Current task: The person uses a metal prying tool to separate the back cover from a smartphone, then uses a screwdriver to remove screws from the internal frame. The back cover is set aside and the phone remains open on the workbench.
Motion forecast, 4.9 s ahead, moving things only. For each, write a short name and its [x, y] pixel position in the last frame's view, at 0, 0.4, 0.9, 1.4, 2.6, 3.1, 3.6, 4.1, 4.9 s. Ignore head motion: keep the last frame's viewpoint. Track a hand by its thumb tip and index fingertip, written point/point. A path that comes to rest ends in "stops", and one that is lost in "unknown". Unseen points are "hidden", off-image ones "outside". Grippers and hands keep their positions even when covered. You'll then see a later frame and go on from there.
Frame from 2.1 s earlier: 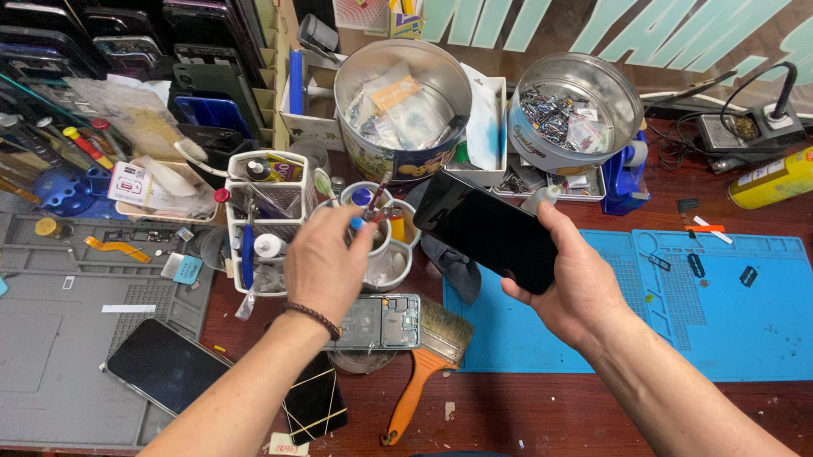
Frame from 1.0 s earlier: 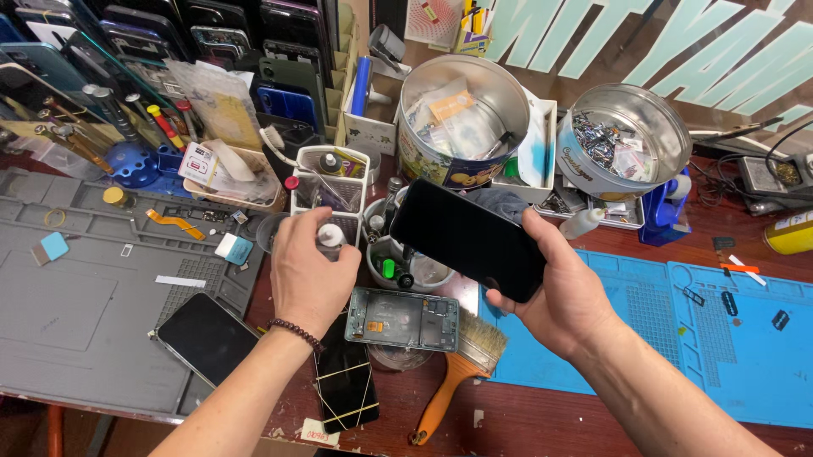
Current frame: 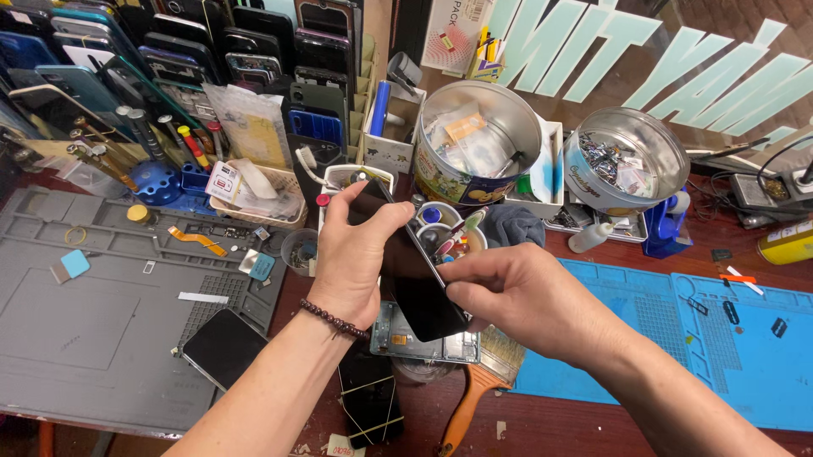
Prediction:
black smartphone: [409, 264] [419, 299] [470, 354] [509, 333] [540, 292] [528, 281] [673, 290] outside outside
flat metal prying tool: hidden hidden hidden hidden hidden hidden [514, 154] [692, 246] outside
curved silver tweezers: hidden hidden hidden hidden hidden hidden [556, 164] outside outside
left hand: [403, 207]/[375, 180] [407, 244]/[383, 243] [438, 297]/[445, 309] [462, 269]/[472, 289] [369, 224]/[367, 211] [363, 226]/[367, 219] [490, 138]/[486, 136] [804, 343]/[811, 345] outside
right hand: [457, 296]/[435, 279] [461, 324]/[449, 301] [478, 361]/[456, 333] [526, 334]/[504, 318] [562, 293]/[538, 284] [547, 281]/[525, 274] [714, 285]/[660, 271] outside outside

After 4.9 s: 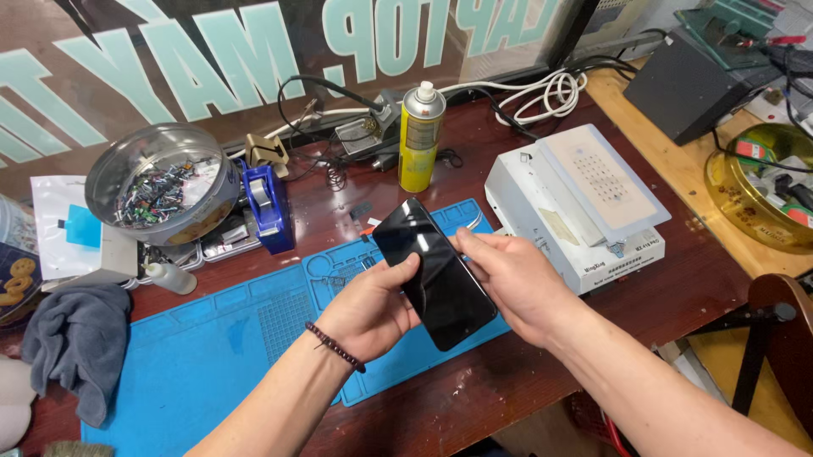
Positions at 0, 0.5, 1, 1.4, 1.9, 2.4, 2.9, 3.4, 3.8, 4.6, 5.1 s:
black smartphone: [433, 274] [418, 296] [487, 209] [564, 169] [546, 183] [539, 186] [541, 185] [545, 183] [530, 212] [538, 191] [546, 182]
flat metal prying tool: [467, 261] [470, 247] [583, 153] [628, 149] [676, 113] [668, 123] [666, 129] [651, 131] [683, 117] [665, 127] [661, 134]
curved silver tweezers: [471, 225] [428, 259] hidden hidden hidden [516, 255] stops
left hand: [411, 257]/[425, 252] [405, 283]/[407, 282] [470, 207]/[476, 199] [533, 129]/[507, 144] [519, 135]/[500, 155] [511, 144]/[494, 164] [513, 144]/[500, 161] [515, 143]/[504, 164] [500, 186]/[490, 175] [499, 150]/[495, 179] [517, 119]/[494, 168]
right hand: [465, 236]/[439, 254] [477, 221]/[463, 217] [584, 168]/[560, 183] [620, 174]/[610, 169] [684, 86]/[642, 127] [662, 114]/[643, 123] [641, 143]/[636, 142] [629, 145]/[625, 145] [663, 123]/[661, 121] [650, 135]/[626, 139] [636, 142]/[618, 144]

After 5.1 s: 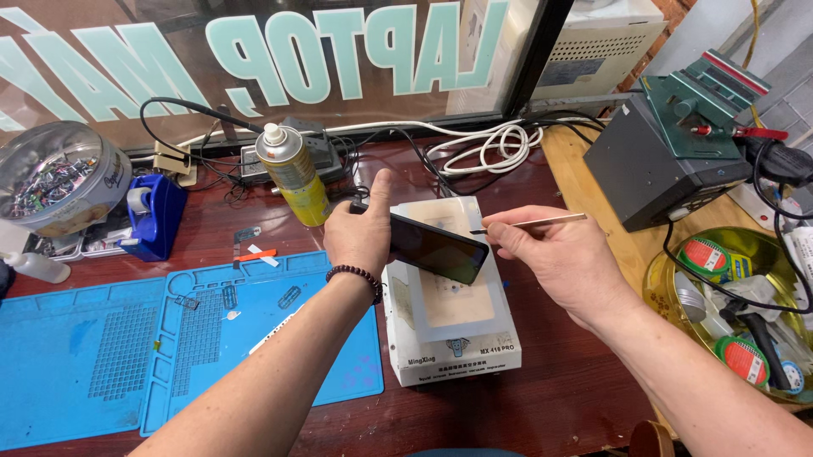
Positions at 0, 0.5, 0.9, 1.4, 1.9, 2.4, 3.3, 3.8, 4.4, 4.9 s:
black smartphone: [424, 245] [426, 244] [423, 243] [423, 242] [423, 242] [436, 242] [445, 243] [444, 244] [434, 239] [449, 202]
flat metal prying tool: [530, 223] [527, 216] [520, 229] [490, 260] [492, 204] [504, 215] [482, 192] [485, 200] [454, 220] [515, 150]
left hand: [389, 174]/[379, 217] [396, 172]/[381, 219] [398, 192]/[387, 213] [393, 198]/[387, 215] [390, 197]/[385, 217] [406, 190]/[395, 218] [413, 189]/[412, 224] [416, 188]/[414, 222] [412, 193]/[411, 221] [403, 169]/[412, 161]
right hand: [495, 228]/[486, 224] [496, 223]/[487, 224] [485, 240]/[479, 230] [471, 254]/[459, 234] [465, 221]/[460, 216] [474, 223]/[472, 218] [447, 206]/[452, 206] [450, 212]/[454, 214] [437, 220]/[448, 219] [471, 164]/[478, 167]

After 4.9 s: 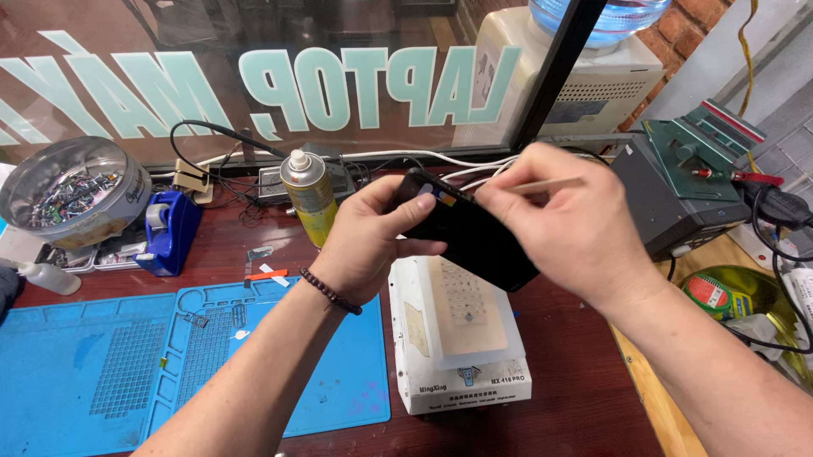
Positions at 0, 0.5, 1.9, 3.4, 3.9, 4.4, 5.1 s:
black smartphone: [466, 232] [472, 253] [431, 213] [470, 243] [471, 245] [469, 243] [473, 226]
flat metal prying tool: [533, 187] [519, 188] [601, 189] [578, 203] [574, 207] [545, 204] [579, 196]
left hand: [424, 199]/[431, 192] [435, 217]/[442, 217] [438, 211]/[432, 193] [508, 206]/[487, 209] [509, 208]/[490, 209] [503, 205]/[483, 198] [511, 205]/[481, 201]
right hand: [492, 198]/[498, 201] [478, 189]/[481, 192] [546, 186]/[555, 197] [528, 199]/[529, 204] [527, 198]/[533, 203] [516, 204]/[526, 203] [547, 201]/[553, 207]

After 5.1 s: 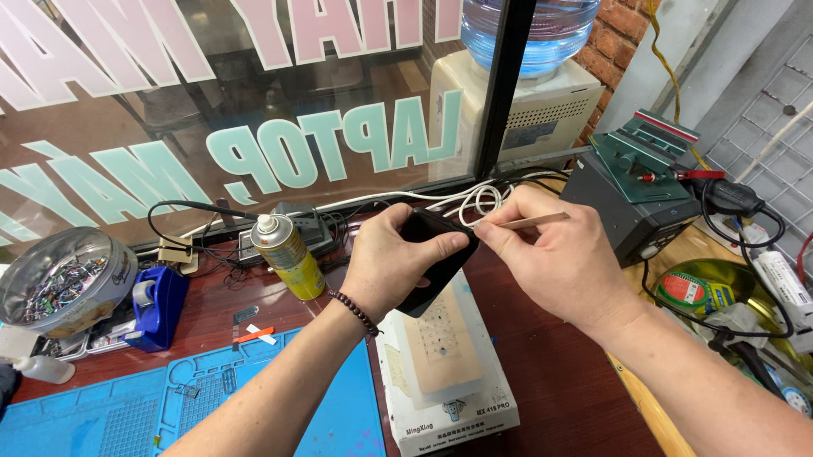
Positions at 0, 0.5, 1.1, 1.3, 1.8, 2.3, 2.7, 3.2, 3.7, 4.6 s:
black smartphone: [432, 264] [424, 262] [418, 271] [415, 271] [411, 280] [408, 293] [412, 297] [443, 302] [423, 295] [432, 297]
flat metal prying tool: [521, 223] [526, 199] [481, 221] [480, 225] [461, 283] [514, 288] [515, 275] [502, 280] [472, 307] [484, 259]
left hand: [462, 240]/[437, 239] [445, 239]/[434, 232] [442, 252]/[424, 244] [442, 252]/[420, 245] [446, 261]/[415, 254] [467, 323]/[443, 294] [459, 305]/[451, 286] [441, 307]/[430, 280] [404, 284]/[388, 283] [411, 286]/[396, 287]
right hand: [492, 232]/[500, 236] [492, 206]/[489, 202] [446, 228]/[437, 218] [447, 232]/[438, 221] [438, 264]/[435, 250] [488, 299]/[487, 300] [492, 279]/[486, 279] [475, 286]/[473, 286] [466, 307]/[452, 297] [462, 271]/[463, 269]

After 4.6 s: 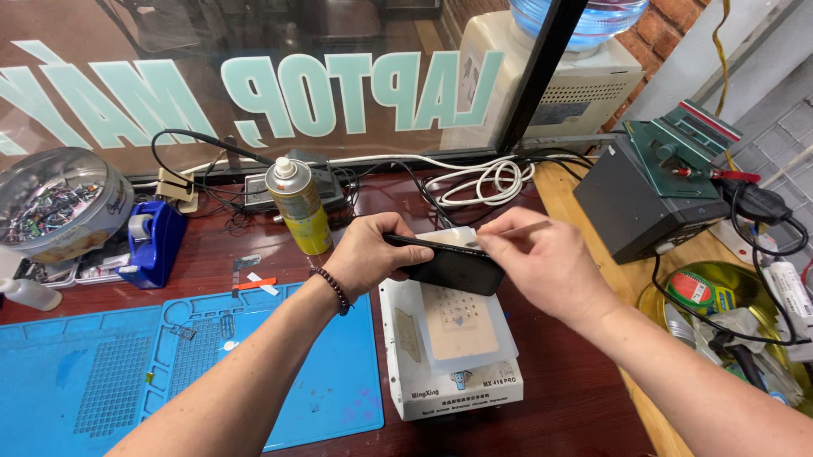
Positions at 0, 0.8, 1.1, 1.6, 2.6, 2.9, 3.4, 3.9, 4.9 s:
black smartphone: [447, 265] [431, 236] [417, 261] [433, 261] [439, 269] [441, 269] [437, 275] [429, 275] [444, 298]
flat metal prying tool: [511, 232] [488, 224] [465, 250] [486, 263] [481, 248] [479, 249] [462, 252] [465, 215] [484, 222]
left hand: [427, 253]/[410, 252] [414, 224]/[358, 201] [438, 249]/[379, 221] [431, 234]/[385, 206] [461, 258]/[409, 195] [470, 263]/[417, 193] [464, 300]/[417, 191] [458, 302]/[423, 196] [459, 258]/[436, 242]
right hand: [487, 242]/[487, 241] [453, 245]/[450, 245] [439, 276]/[431, 275] [470, 287]/[453, 285] [473, 279]/[457, 274] [469, 278]/[445, 258] [465, 274]/[451, 266] [459, 234]/[452, 198] [478, 232]/[465, 246]

